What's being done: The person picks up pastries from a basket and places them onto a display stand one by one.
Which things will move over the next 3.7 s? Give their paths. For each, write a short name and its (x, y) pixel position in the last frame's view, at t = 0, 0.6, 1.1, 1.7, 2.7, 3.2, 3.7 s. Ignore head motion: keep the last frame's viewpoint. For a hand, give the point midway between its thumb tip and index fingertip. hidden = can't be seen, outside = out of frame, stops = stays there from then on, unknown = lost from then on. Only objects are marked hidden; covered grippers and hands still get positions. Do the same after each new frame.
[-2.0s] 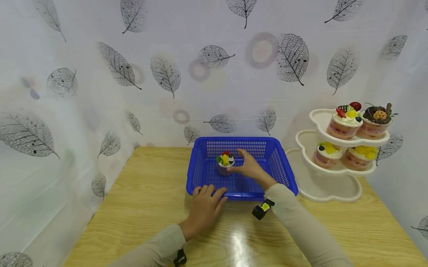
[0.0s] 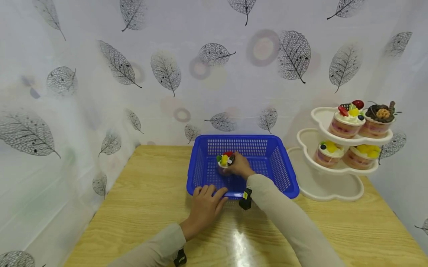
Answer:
fruit-topped pastry cup: (226, 163) (227, 160) (246, 152) (288, 157) (336, 191) (346, 188) (348, 185)
right hand: (227, 166) (228, 160) (248, 151) (292, 157) (342, 190) (349, 185) (350, 180)

